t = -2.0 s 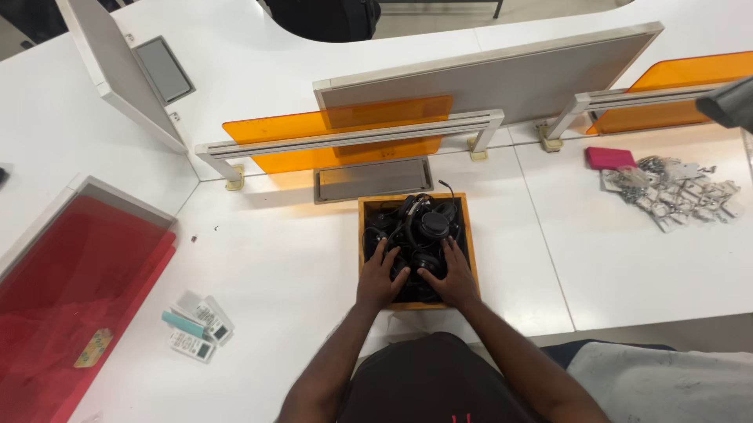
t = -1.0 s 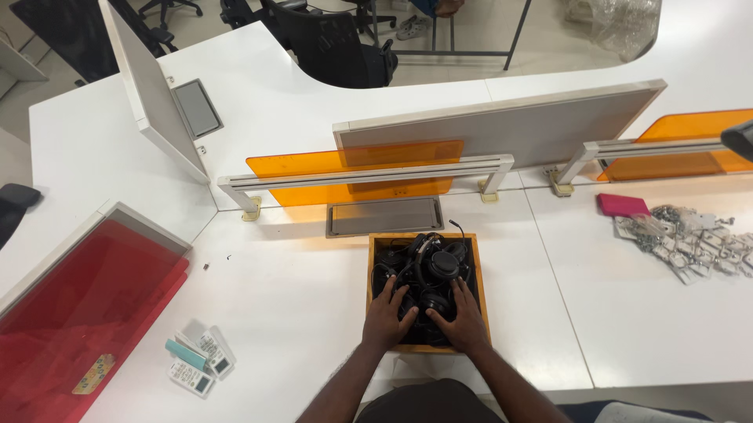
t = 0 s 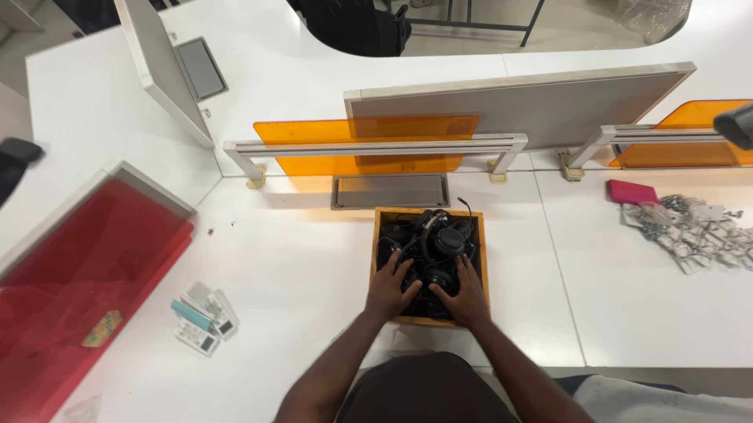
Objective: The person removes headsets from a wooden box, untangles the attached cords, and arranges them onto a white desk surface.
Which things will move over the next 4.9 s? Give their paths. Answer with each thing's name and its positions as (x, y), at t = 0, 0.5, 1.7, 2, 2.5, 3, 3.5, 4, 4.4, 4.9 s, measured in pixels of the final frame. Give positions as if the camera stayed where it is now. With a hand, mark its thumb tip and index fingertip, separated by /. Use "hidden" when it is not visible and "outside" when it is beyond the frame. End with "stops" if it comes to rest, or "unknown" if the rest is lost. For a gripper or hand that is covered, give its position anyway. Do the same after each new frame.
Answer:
left hand: (419, 285)/(410, 260) (428, 262)/(418, 236) (425, 272)/(419, 237) (424, 260)/(412, 233) (419, 262)/(406, 234) (454, 289)/(457, 247) (456, 280)/(452, 238) (420, 257)/(406, 226) (386, 269)/(375, 242) (385, 283)/(372, 262)
right hand: (431, 287)/(459, 254) (422, 255)/(437, 221) (426, 261)/(441, 232) (445, 250)/(470, 222) (463, 256)/(482, 236) (450, 278)/(468, 244) (472, 288)/(496, 265) (444, 289)/(466, 256) (390, 307)/(385, 267) (450, 272)/(472, 242)

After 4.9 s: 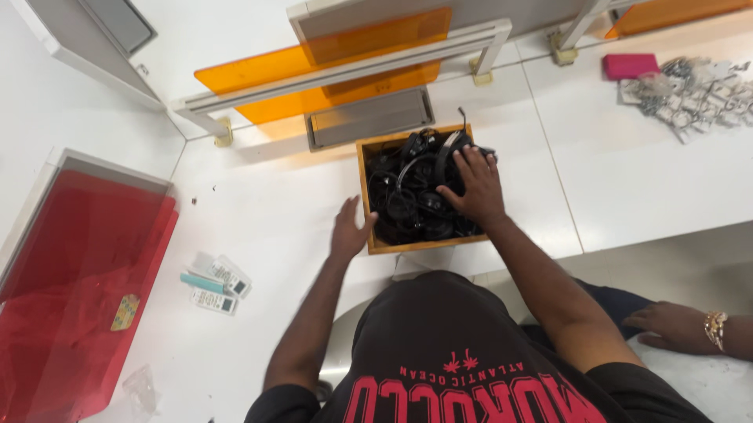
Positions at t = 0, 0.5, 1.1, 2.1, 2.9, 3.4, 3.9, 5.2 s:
black headset with slim headband: hidden hidden hidden hidden (418, 148) (422, 129) (377, 164) (445, 174)
black headset with silver trim: hidden hidden hidden hidden (388, 203) (388, 205) (374, 172) (402, 201)
left hand: (374, 216)/(356, 197) (396, 224)/(381, 199) (444, 192)/(433, 159) (422, 183)/(422, 178) (391, 223)/(376, 202) (384, 219)/(374, 195) (397, 190)/(364, 148) (391, 199)/(383, 191)
right hand: (438, 191)/(456, 154) (448, 224)/(460, 195) (453, 226)/(463, 200) (444, 196)/(466, 161) (409, 168)/(418, 148) (414, 138)/(422, 141) (360, 197)/(379, 190) (447, 194)/(465, 174)

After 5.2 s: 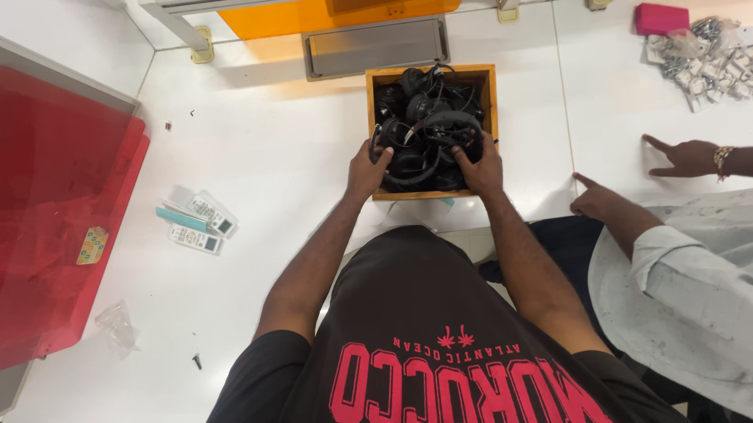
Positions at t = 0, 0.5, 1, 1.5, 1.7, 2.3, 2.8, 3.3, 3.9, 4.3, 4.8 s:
left hand: (391, 150)/(381, 139) (411, 173)/(366, 139) (406, 175)/(367, 138) (404, 198)/(385, 149) (403, 198)/(387, 151) stops
right hand: (453, 150)/(474, 129) (442, 168)/(477, 124) (450, 158)/(484, 125) stops

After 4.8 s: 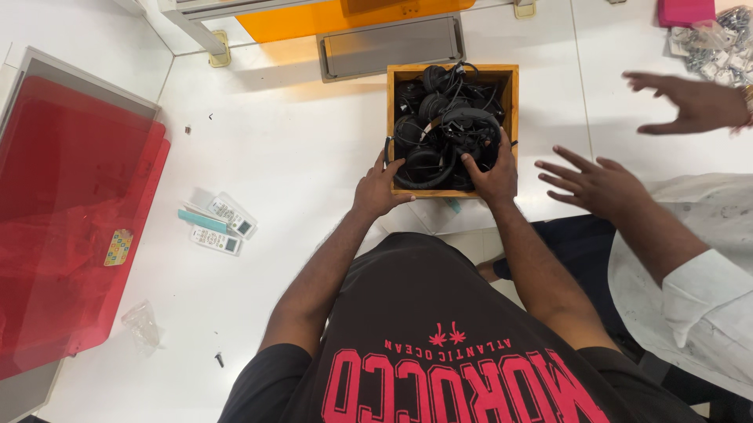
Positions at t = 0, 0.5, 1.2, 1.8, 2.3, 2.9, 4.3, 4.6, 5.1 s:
black headset with slim headband: (471, 126) (471, 124) (454, 120) (459, 118) (480, 124) (495, 74) (323, 72) (333, 123) (339, 132)
black headset with silver trim: (419, 156) (419, 156) (413, 119) (420, 126) (436, 100) (460, 116) stops
left hand: (414, 201)/(402, 159) (413, 199)/(400, 159) (418, 175)/(413, 123) (411, 151)/(398, 135) (437, 126)/(426, 122) (423, 146)/(413, 131) (299, 125)/(306, 97) (346, 154)/(327, 138) (362, 162)/(343, 144)
right hand: (463, 158)/(502, 127) (462, 157)/(502, 126) (440, 152)/(474, 96) (452, 128)/(464, 103) (440, 155)/(451, 127) (493, 86)/(508, 95) (377, 41)/(362, 72) (359, 92)/(355, 117) (354, 110)/(354, 132)

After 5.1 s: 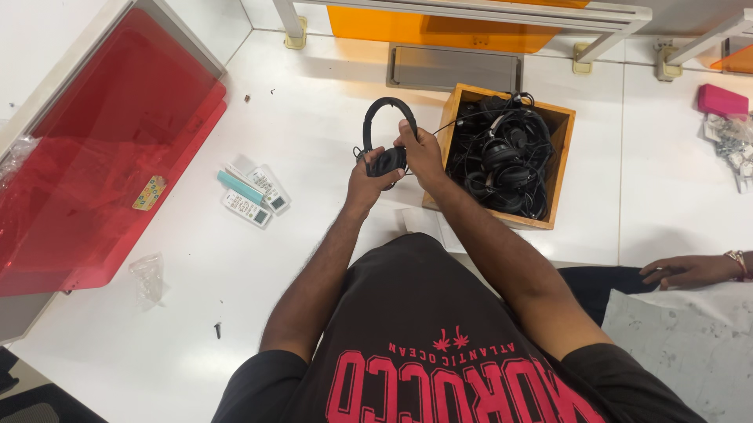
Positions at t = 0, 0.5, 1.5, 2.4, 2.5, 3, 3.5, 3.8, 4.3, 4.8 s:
black headset with slim headband: (387, 139) (387, 152) (344, 150) (349, 158) stops
black headset with silver trim: (513, 147) (513, 147) (513, 147) (512, 138) (516, 134) (543, 114) (537, 92) (454, 115) (374, 160) (375, 171)
left hand: (400, 172)/(383, 152) (407, 182)/(397, 164) (363, 173)/(344, 161) (387, 182)/(372, 184) (394, 176)/(380, 173) (413, 172)/(403, 159) (425, 174)/(414, 153) (422, 165)/(422, 140) (358, 156)/(366, 153) (348, 193)/(349, 176)
right hand: (405, 122)/(398, 143) (395, 142)/(397, 154) (383, 184)/(391, 174) (471, 161)/(493, 141) (477, 157)/(497, 138) (497, 137)/(525, 121) (481, 128)/(512, 105) (404, 176)/(422, 139) (386, 188)/(382, 163) (399, 170)/(395, 170)

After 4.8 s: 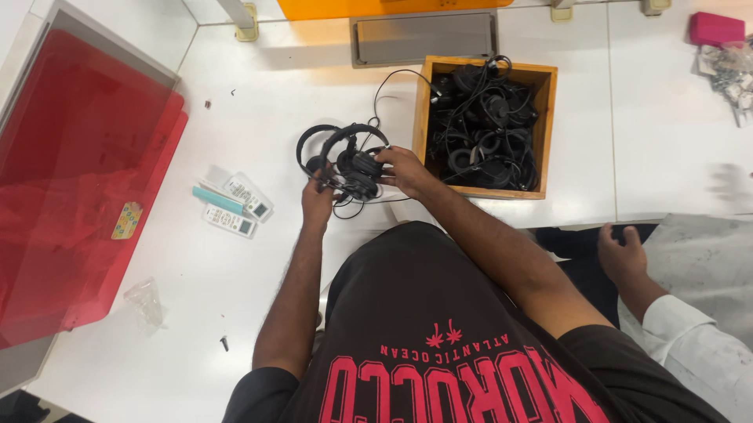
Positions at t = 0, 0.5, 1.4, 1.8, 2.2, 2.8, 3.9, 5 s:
black headset with silver trim: (352, 162) (343, 167) (302, 172) (308, 178) stops
black headset with large ear pads: (482, 82) (482, 82) (482, 82) (480, 84) (473, 84) (482, 86) (491, 89) (451, 108)
left hand: (331, 186)/(329, 167) (328, 183)/(327, 180) (270, 186)/(272, 184) (284, 192)/(273, 198) (281, 183)/(247, 193) (317, 181)/(291, 172) (349, 174)/(325, 152) (380, 154)/(390, 122)
right hand: (378, 157)/(375, 156) (361, 177)/(373, 154) (503, 70)/(527, 57) (463, 96)/(501, 65) (454, 100)/(470, 75) (467, 112)/(496, 62) (482, 109)/(510, 87) (512, 135)/(482, 92)

